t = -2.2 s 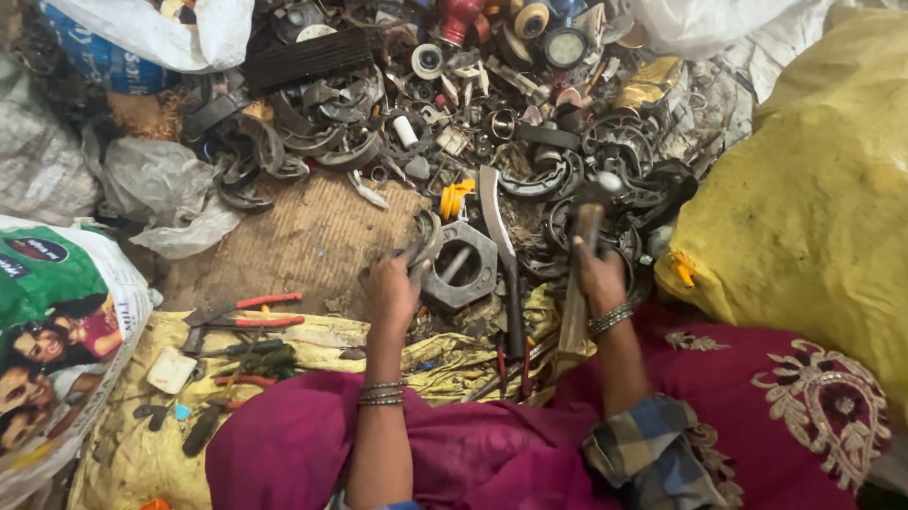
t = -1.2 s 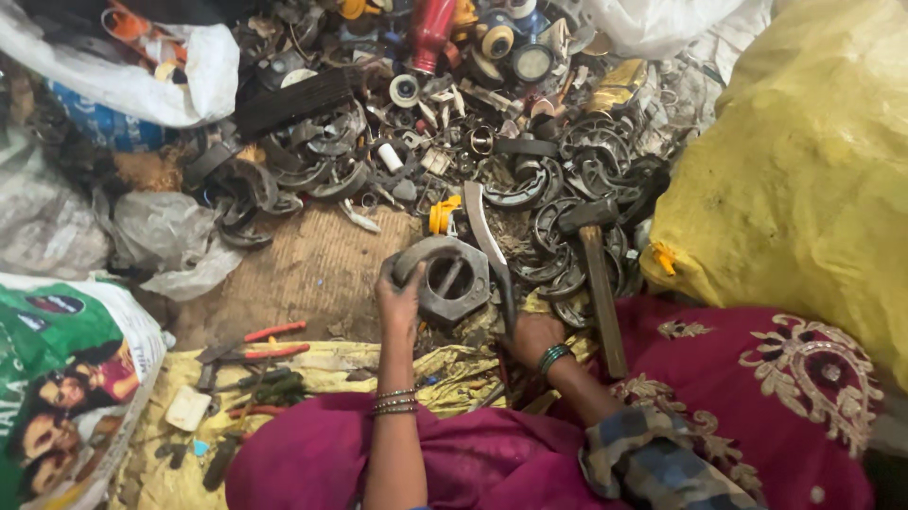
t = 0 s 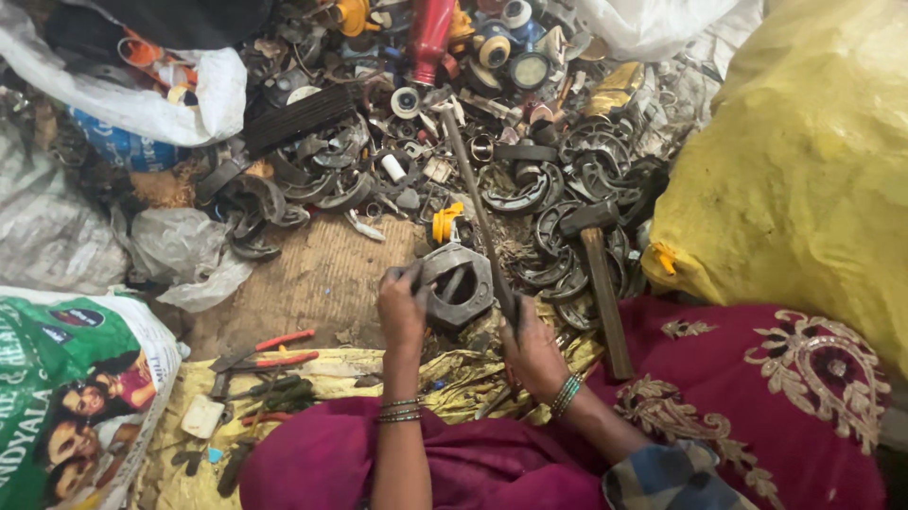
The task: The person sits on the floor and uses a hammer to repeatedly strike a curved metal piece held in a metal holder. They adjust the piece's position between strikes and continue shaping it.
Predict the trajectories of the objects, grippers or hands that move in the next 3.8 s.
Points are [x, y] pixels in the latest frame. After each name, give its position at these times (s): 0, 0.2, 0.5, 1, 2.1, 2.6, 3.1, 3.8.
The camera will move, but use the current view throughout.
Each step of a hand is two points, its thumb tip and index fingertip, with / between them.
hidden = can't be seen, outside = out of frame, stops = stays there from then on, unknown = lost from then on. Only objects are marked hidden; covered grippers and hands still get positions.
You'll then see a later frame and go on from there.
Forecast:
long curved blade with black handle: [481, 220] [475, 272] [495, 273] [701, 208] [571, 179] [509, 246] [508, 258] [507, 276]
curved metal brake shoe: [433, 265] [433, 270] [432, 257] [442, 256] stops
left hand: [427, 290]/[419, 260] [426, 290]/[421, 264] [432, 272]/[430, 252] [447, 276]/[435, 254] [440, 270]/[438, 255] [444, 266]/[442, 271] [434, 278]/[438, 258] [439, 275]/[437, 258]
right hand: [506, 328]/[514, 307] [503, 343]/[516, 318] [508, 331]/[516, 314] [617, 269]/[617, 257] [573, 265]/[574, 264] [536, 310]/[547, 297] [551, 289]/[554, 286] [537, 295]/[544, 280]

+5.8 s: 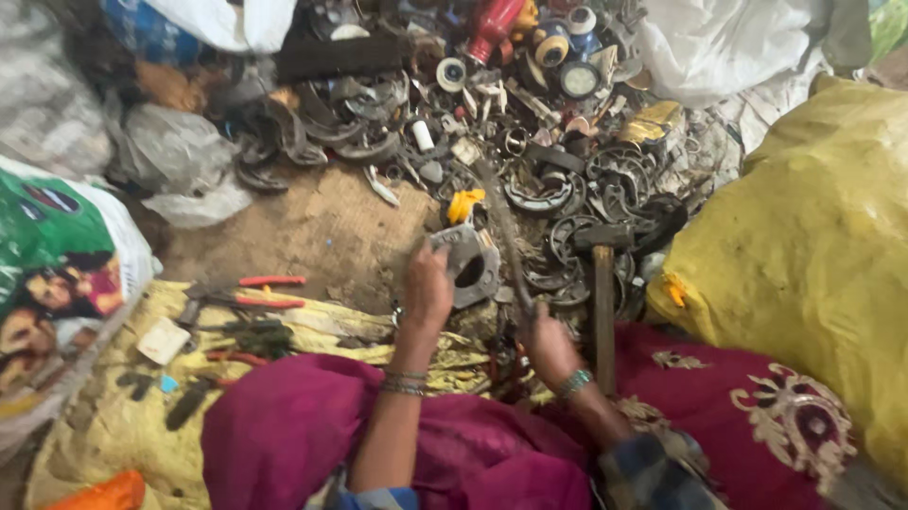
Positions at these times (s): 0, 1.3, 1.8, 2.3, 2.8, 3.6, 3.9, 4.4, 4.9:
long curved blade with black handle: [511, 248] [524, 220] [507, 253] [520, 273] [744, 268] [532, 249] [673, 160] [654, 165] [550, 187]
right hand: [521, 311]/[533, 304] [533, 299]/[545, 296] [527, 317]/[535, 313] [532, 306]/[546, 291] [573, 293]/[579, 281] [535, 309]/[543, 308] [562, 295]/[567, 289] [578, 284]/[584, 274] [549, 290]/[560, 282]

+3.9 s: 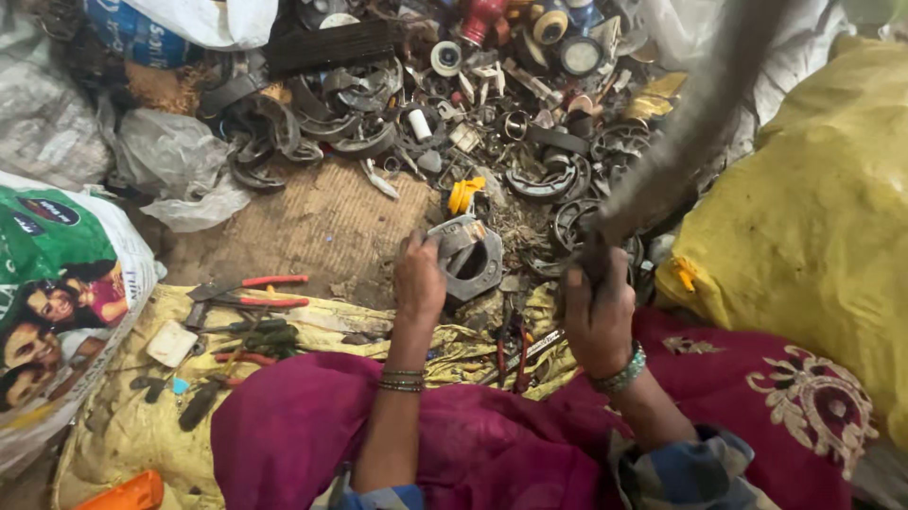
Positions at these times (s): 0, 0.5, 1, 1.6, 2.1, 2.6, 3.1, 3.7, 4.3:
long curved blade with black handle: [681, 135] [661, 141] [553, 169] [548, 173] [524, 204] [498, 231] [501, 269] [501, 248] [491, 255]
left hand: [429, 256]/[437, 236] [438, 261]/[442, 236] [433, 259]/[439, 240] [433, 256]/[441, 241] [431, 259]/[433, 241] [430, 262]/[432, 241] [425, 262]/[425, 240] [414, 261]/[415, 243] [455, 295]/[450, 247]
right hand: [569, 280]/[574, 273] [585, 268]/[591, 258] [556, 276]/[567, 267] [555, 277]/[566, 271] [539, 287]/[553, 283] [522, 297]/[531, 292] [518, 304]/[530, 290] [512, 298]/[522, 293] [491, 309]/[498, 310]

